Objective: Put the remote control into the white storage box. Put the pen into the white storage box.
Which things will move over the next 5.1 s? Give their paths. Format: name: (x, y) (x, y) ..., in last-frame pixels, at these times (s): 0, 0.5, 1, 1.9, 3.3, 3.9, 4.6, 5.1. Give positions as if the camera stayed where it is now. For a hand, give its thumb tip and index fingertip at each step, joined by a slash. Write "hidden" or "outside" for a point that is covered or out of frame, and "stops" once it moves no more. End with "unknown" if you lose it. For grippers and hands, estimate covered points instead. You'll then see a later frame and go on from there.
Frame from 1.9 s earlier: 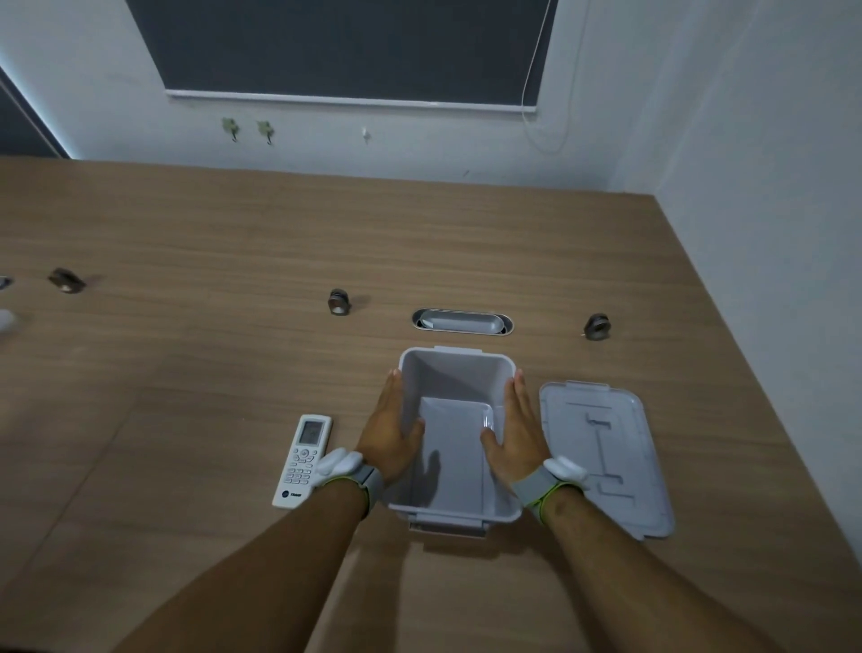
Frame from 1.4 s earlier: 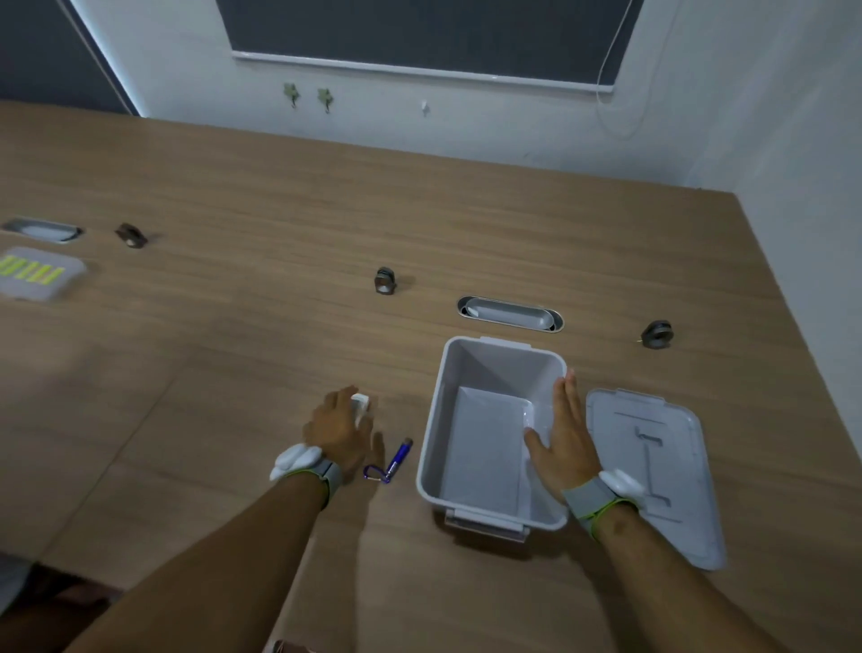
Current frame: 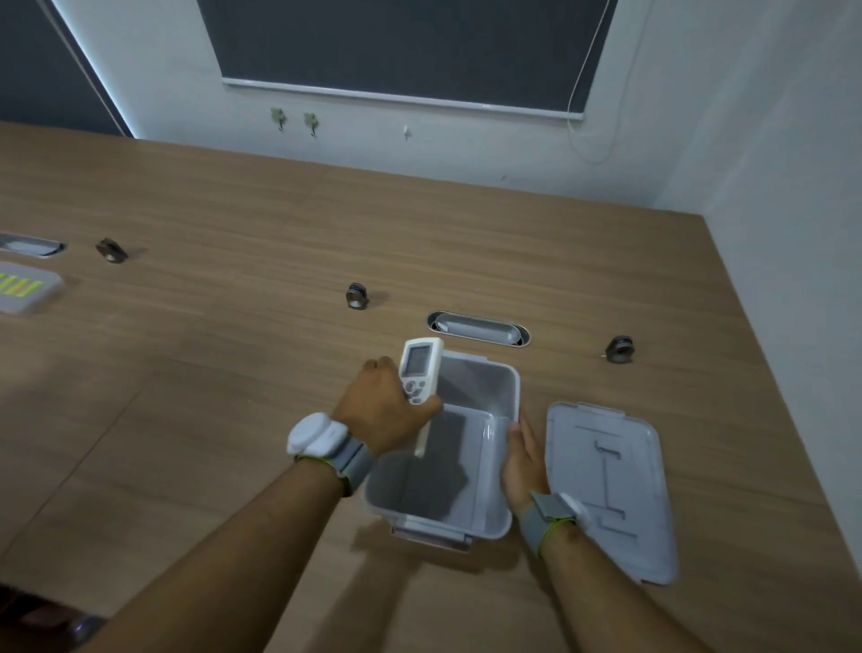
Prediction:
white remote control: (415, 384) (447, 437) (443, 446) hidden (412, 466) stops
blue pen with loop: (367, 464) (367, 464) (367, 464) (367, 464) (351, 466) (348, 392) (467, 395) (466, 419)
left hand: (434, 398)/(398, 386) (459, 439)/(444, 441) (451, 461)/(435, 449) (439, 456)/(439, 456) (359, 477)/(352, 472) (346, 405)/(347, 403) (449, 394)/(452, 391) (450, 404)/(450, 409)
right hand: (510, 418)/(515, 406) (513, 420)/(500, 420) (511, 426)/(491, 425) (511, 424)/(494, 425) (508, 422)/(506, 424) (511, 426)/(504, 422) (507, 411)/(493, 419) (508, 418)/(487, 435)

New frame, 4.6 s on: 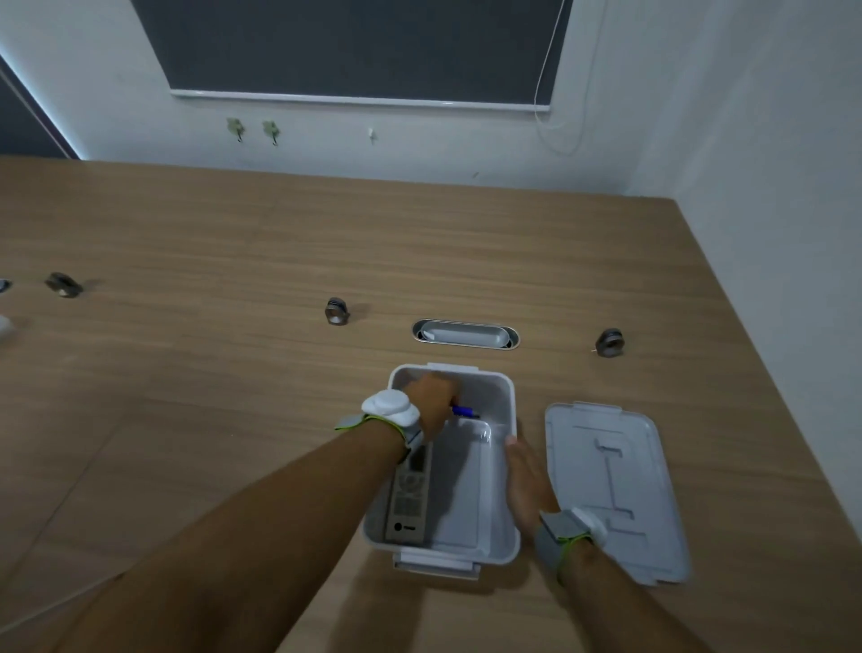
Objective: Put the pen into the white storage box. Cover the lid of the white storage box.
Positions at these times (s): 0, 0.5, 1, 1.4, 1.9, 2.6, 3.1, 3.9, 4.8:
white box lid with handle: (616, 489) (616, 489) (616, 489) (616, 489) (616, 489) (616, 489) (616, 489) (622, 490) (630, 380)
blue pen with loop: (462, 411) (462, 435) (455, 428) (450, 422) (443, 415) stops
left hand: (443, 410)/(445, 405) (444, 418)/(444, 423) (453, 415)/(444, 419) (449, 410)/(442, 422) (403, 397)/(402, 368) (390, 420)/(391, 394) (597, 419)/(600, 415) (555, 484)/(550, 485) (554, 373)/(559, 378)
right hand: (506, 426)/(491, 432) (507, 431)/(487, 450) (508, 432)/(490, 453) (506, 435)/(488, 446) (510, 446)/(526, 414) (510, 442)/(518, 411) (645, 491)/(648, 475) (688, 537)/(678, 529) (665, 453)/(689, 401)

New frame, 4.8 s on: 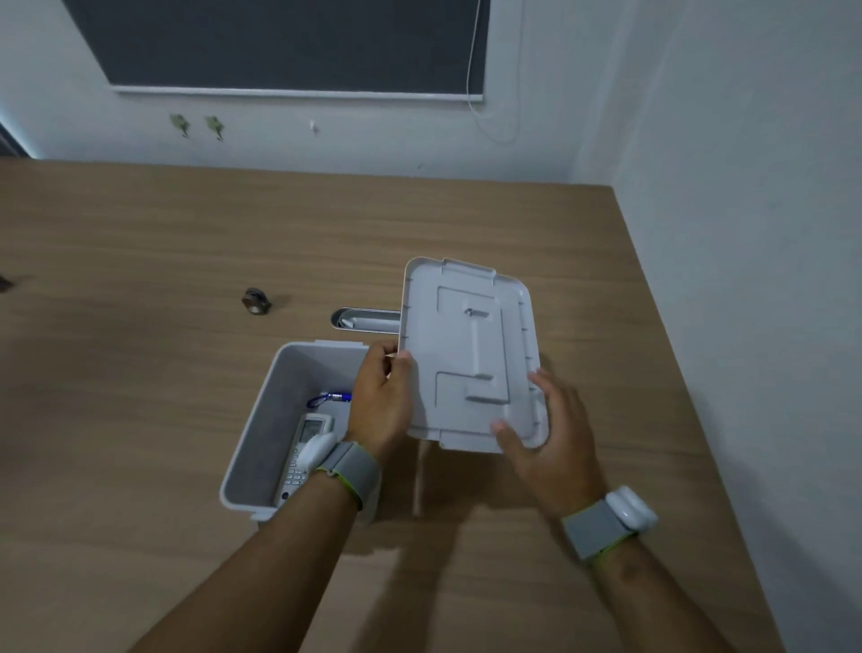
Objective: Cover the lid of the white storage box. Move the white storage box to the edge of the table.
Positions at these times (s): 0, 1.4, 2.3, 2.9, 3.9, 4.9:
white box lid with handle: (470, 354) (311, 308) (299, 367) (311, 426) (314, 424) (318, 428)
left hand: (403, 349)/(412, 354) (280, 355)/(314, 356) (230, 354)/(256, 347) (248, 414)/(263, 395) (254, 430)/(239, 462) (261, 388)/(256, 421)
right hand: (495, 422)/(529, 373) (268, 379)/(280, 352) (328, 373)/(380, 331) (335, 438)/(389, 394) (359, 451)/(374, 433) (378, 402)/(383, 399)

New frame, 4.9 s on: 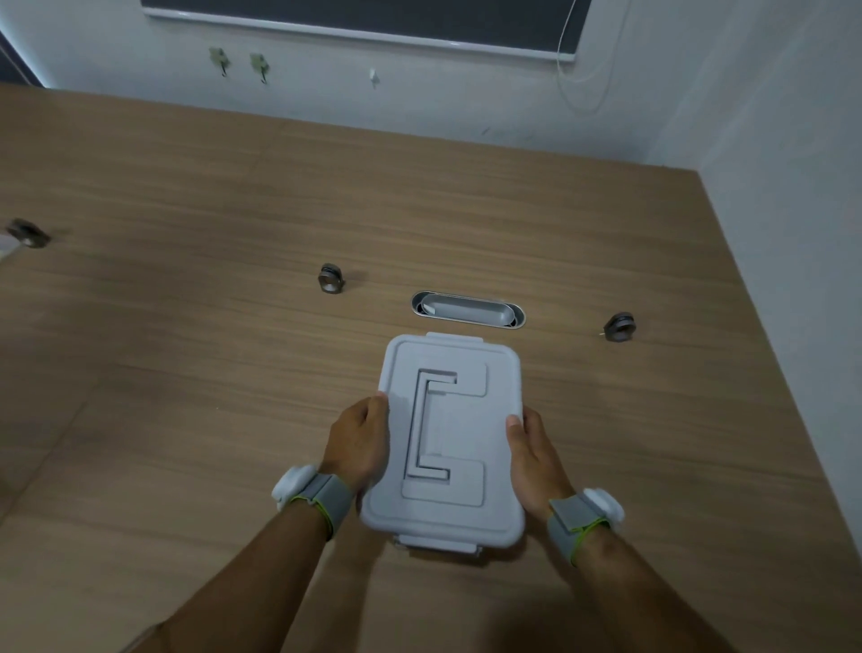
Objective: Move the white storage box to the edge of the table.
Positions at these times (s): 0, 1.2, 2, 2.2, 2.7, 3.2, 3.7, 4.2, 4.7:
left hand: (379, 391)/(377, 429) (431, 321)/(423, 347) (441, 324)/(433, 330) (441, 325)/(432, 331) (443, 326)/(430, 336) (424, 383)/(406, 348) (400, 467)/(357, 425) (375, 513)/(405, 540) (377, 509)/(402, 562)
right hand: (511, 415)/(505, 408) (471, 333)/(475, 344) (463, 337)/(483, 340) (463, 337)/(484, 341) (465, 337)/(484, 340) (464, 403)/(485, 358) (464, 443)/(480, 391) (468, 436)/(484, 387) (468, 437)/(485, 386)

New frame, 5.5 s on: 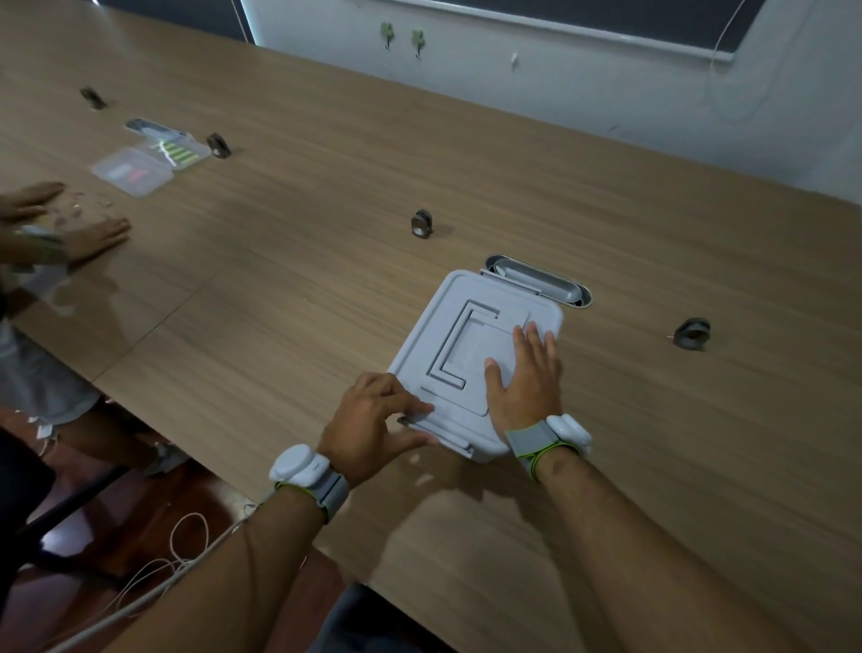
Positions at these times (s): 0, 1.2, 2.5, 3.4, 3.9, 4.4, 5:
white storage box: (474, 369) (480, 368) (472, 354) (462, 346) (472, 337) (459, 360) (458, 362)
white box lid with handle: (474, 358) (478, 358) (469, 343) (460, 335) (469, 326) (456, 349) (456, 353)
left hand: (439, 439)/(432, 406) (424, 346)/(421, 318) (447, 286)/(461, 282) (444, 320)/(417, 278) (451, 307)/(440, 261) (438, 324)/(441, 272) (396, 307)/(390, 307)
right hand: (492, 360)/(521, 325) (494, 360)/(520, 330) (420, 376)/(484, 350) (520, 317)/(553, 296) (527, 325)/(571, 304) (506, 366)/(567, 349) (535, 388)/(551, 376)

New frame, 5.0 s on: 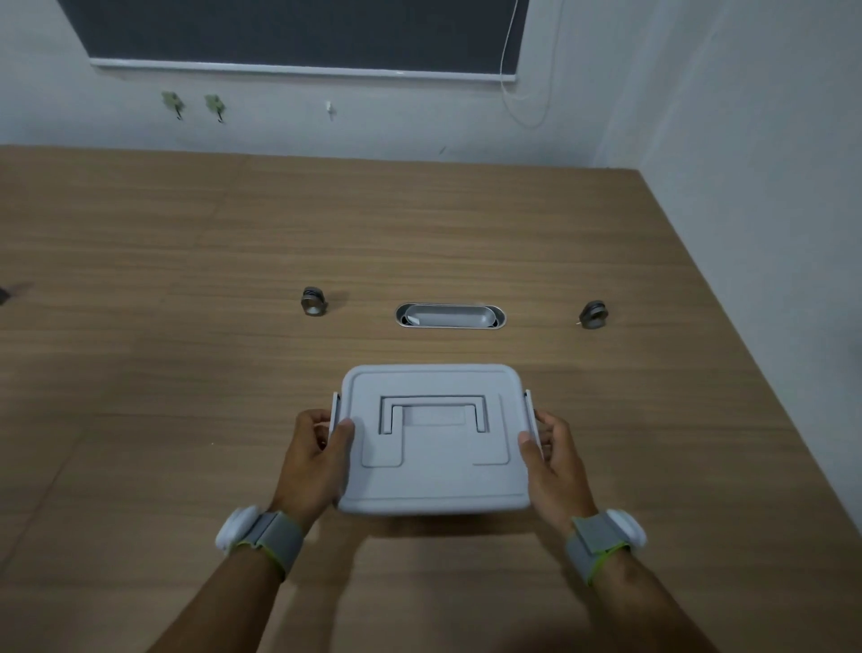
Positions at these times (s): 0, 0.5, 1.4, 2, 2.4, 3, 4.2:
white storage box: (434, 442) (472, 446) (713, 420) (756, 421) (766, 419) (750, 383) (723, 305)
white box lid with handle: (434, 438) (472, 441) (712, 413) (755, 416) (765, 415) (749, 378) (723, 295)
left hand: (348, 418)/(340, 419) (382, 427)/(376, 434) (635, 393)/(620, 399) (675, 398)/(647, 392) (767, 427)/(717, 371) (747, 385)/(711, 336) (722, 299)/(693, 267)
right hand: (523, 437)/(530, 418) (557, 429)/(562, 413) (798, 410)/(797, 394) (842, 414)/(841, 400) (789, 416)/(795, 382) (759, 387)/(774, 352) (735, 301)/(751, 273)

